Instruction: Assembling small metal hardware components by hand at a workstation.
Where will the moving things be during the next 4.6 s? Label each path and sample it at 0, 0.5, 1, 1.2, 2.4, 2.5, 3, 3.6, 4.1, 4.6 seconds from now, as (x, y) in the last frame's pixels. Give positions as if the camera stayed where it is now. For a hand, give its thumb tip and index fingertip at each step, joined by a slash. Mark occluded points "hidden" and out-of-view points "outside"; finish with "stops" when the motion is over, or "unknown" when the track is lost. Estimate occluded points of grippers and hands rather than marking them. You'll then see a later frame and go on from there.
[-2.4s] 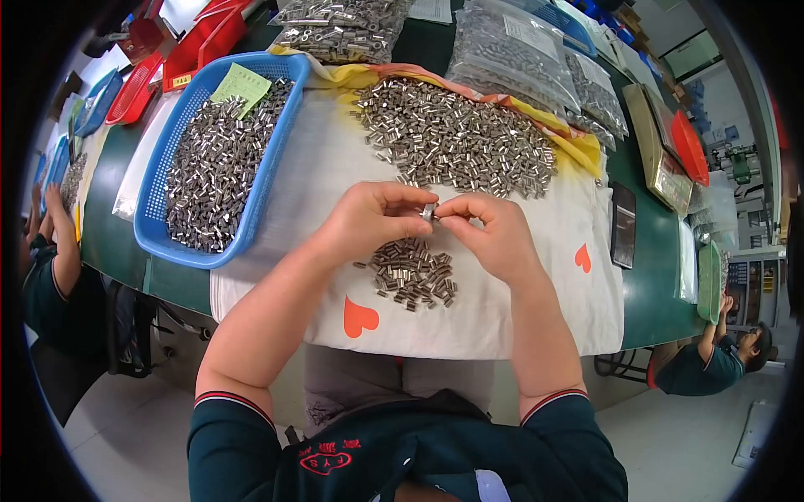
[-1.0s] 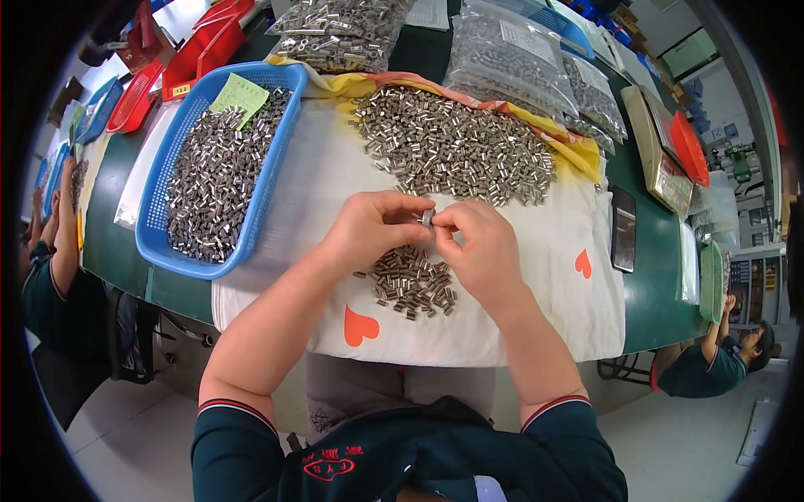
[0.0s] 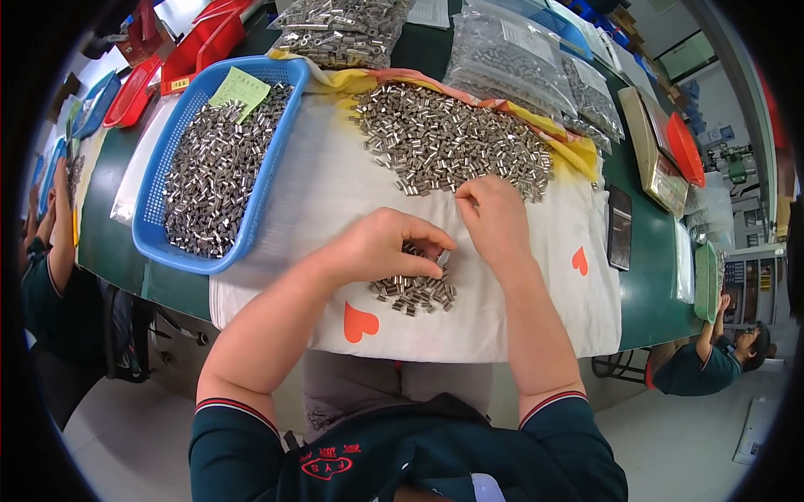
round steel ring gauge: (442, 257) (430, 217) (428, 210) (424, 210) (430, 214) (426, 210) (439, 240) (429, 211) (429, 213) (442, 261)
small metal sleeve: hidden hidden hidden hidden hidden hidden (460, 194) (437, 216) (436, 216) hidden
left hand: (435, 276)/(445, 248) (425, 232)/(433, 206) (425, 226)/(431, 200) (425, 226)/(428, 202) (426, 228)/(430, 203) (422, 227)/(427, 203) (434, 258)/(444, 231) (424, 224)/(430, 199) (427, 227)/(431, 202) (436, 276)/(447, 245)
right hand: (463, 199)/(464, 197) (461, 211)/(461, 207) (445, 221)/(443, 213) (443, 221)/(442, 213) (444, 222)/(442, 214) (444, 220)/(442, 212) (470, 200)/(473, 190) (447, 222)/(444, 216) (446, 220)/(448, 213) (457, 195)/(461, 195)

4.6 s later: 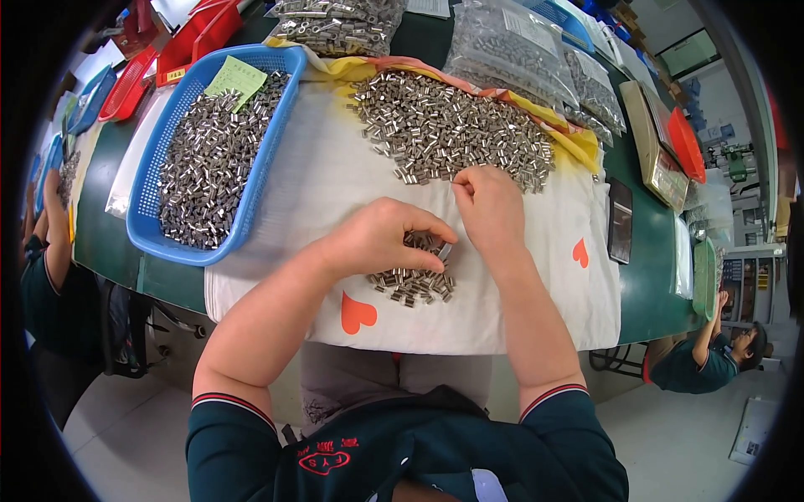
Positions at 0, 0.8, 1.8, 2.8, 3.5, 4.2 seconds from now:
round steel ring gauge: (443, 251) (416, 199) (393, 197) (428, 251) (428, 197) (423, 199)
small metal sleeve: hidden hidden hidden hidden (444, 194) (431, 204)
left hand: (437, 266)/(448, 235) (413, 218)/(420, 189) (387, 209)/(397, 179) (420, 269)/(431, 241) (422, 208)/(429, 181) (422, 212)/(428, 187)
right hand: (458, 185)/(462, 184) (439, 206)/(437, 199) (424, 209)/(424, 204) (435, 181)/(439, 178) (451, 203)/(449, 190) (442, 209)/(443, 203)

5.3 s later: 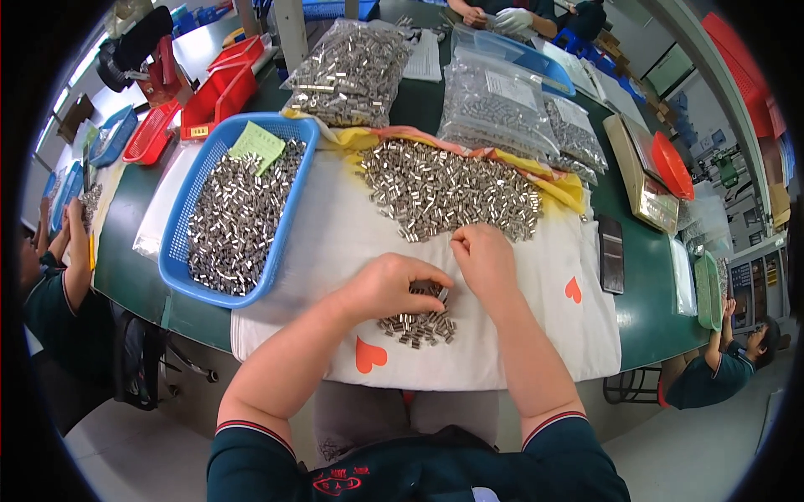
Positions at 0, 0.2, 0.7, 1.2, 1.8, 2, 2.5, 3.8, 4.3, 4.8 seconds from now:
round steel ring gauge: (443, 295) (441, 293) (438, 252) (435, 254) (428, 260) (431, 268) (412, 267) (421, 269) (433, 283) (432, 260)
left hand: (437, 308)/(445, 282) (438, 306)/(444, 281) (434, 263)/(438, 244) (430, 265)/(438, 246) (427, 271)/(431, 252) (432, 281)/(438, 261) (407, 275)/(416, 257) (417, 279)/(424, 262) (428, 295)/(436, 277) (428, 273)/(436, 254)
right hand: (457, 245)/(459, 244) (455, 246)/(457, 245) (448, 262)/(447, 255) (446, 264)/(444, 257) (440, 271)/(441, 264) (443, 275)/(444, 269) (437, 251)/(432, 248) (481, 216)/(481, 213) (464, 245)/(470, 242) (472, 247)/(473, 244)

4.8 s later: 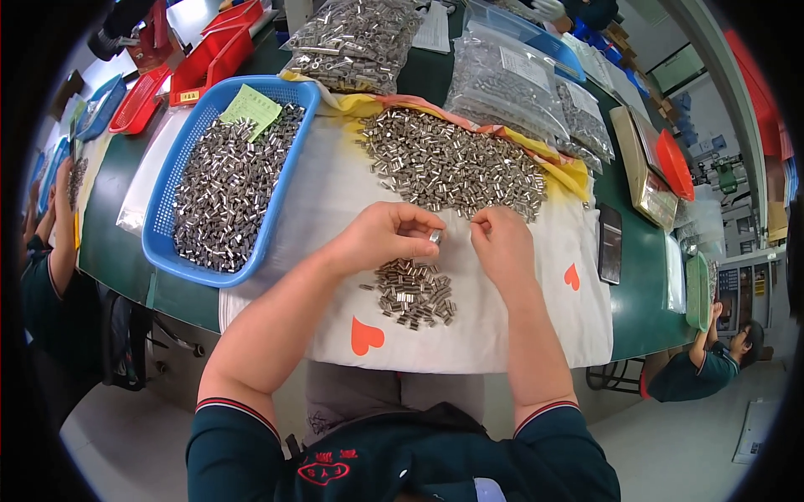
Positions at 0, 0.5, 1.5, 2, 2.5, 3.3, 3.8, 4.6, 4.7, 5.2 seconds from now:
round steel ring gauge: (435, 236) (431, 231) (439, 245) (439, 226) (436, 232) (455, 211) (443, 225) (437, 241) (441, 246) (432, 263)
left hand: (431, 250)/(439, 229) (429, 243)/(434, 222) (437, 258)/(445, 237) (435, 239)/(441, 217) (433, 243)/(438, 222) (448, 230)/(455, 212) (439, 241)/(445, 215) (435, 258)/(441, 233) (436, 264)/(442, 239) (428, 280)/(437, 255)
right hand: (476, 225)/(476, 222) (446, 243)/(447, 235) (466, 221)/(470, 219) (457, 233)/(456, 226) (449, 243)/(449, 237) (468, 212)/(471, 208) (461, 228)/(460, 221) (459, 237)/(460, 230) (475, 219)/(478, 215) (462, 225)/(463, 226)

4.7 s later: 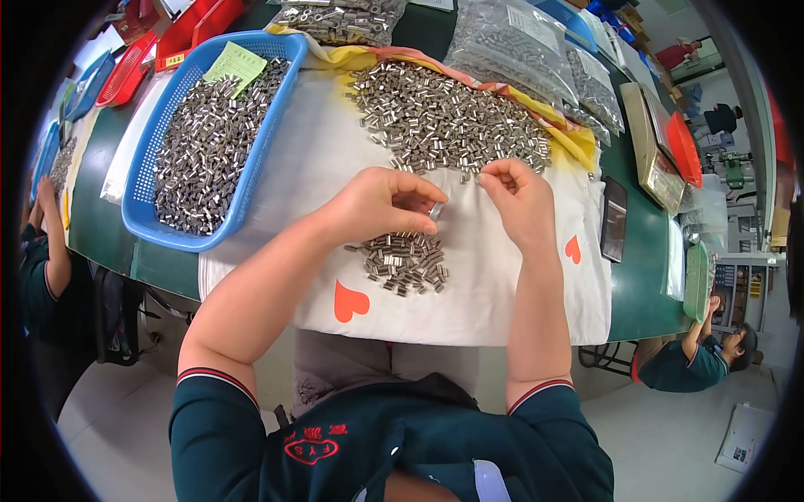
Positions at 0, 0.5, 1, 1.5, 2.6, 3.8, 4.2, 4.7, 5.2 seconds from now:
round steel ring gauge: (436, 211) (426, 228) (415, 192) (413, 195) (415, 188) (427, 216) (423, 201) (429, 195) (430, 212)
small metal sleeve: hidden hidden hidden hidden hidden (476, 184) (462, 188) (435, 200) (437, 212)
left hand: (430, 230)/(438, 203) (421, 246)/(431, 220) (410, 205)/(419, 177) (409, 209)/(418, 183) (410, 204)/(419, 177) (423, 232)/(434, 208) (422, 215)/(431, 189) (423, 210)/(430, 186) (426, 226)/(435, 203)
right hand: (475, 184)/(478, 180) (460, 190)/(461, 191) (436, 203)/(434, 195) (435, 207)/(438, 199) (441, 194)/(438, 188) (484, 191)/(485, 188) (472, 197)/(474, 194) (442, 208)/(446, 204) (441, 218)/(446, 208)

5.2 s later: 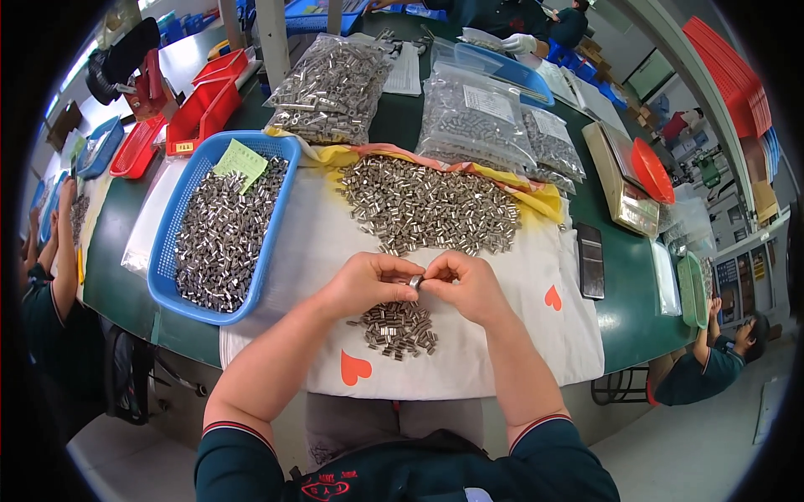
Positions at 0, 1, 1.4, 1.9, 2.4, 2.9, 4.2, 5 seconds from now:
round steel ring gauge: (415, 282) (402, 275) (400, 268) (415, 289) (418, 291) (412, 270) (394, 279) (416, 291)
small metal sleeve: hidden (430, 251) (410, 272) hidden hidden hidden hidden hidden
small metal sleeve: hidden hidden hidden hidden (452, 245) (418, 271) hidden hidden
left hand: (412, 294)/(418, 273) (398, 289)/(406, 266) (396, 281)/(403, 257) (410, 297)/(416, 276) (416, 305)/(423, 283) (410, 281)/(417, 260) (397, 290)/(404, 268) (412, 307)/(423, 284)
right hand: (424, 286)/(428, 277) (440, 257)/(443, 255) (416, 278)/(417, 274) (444, 267)/(444, 257) (460, 249)/(460, 245) (425, 277)/(426, 270) (413, 280)/(417, 269) (426, 256)/(421, 248)

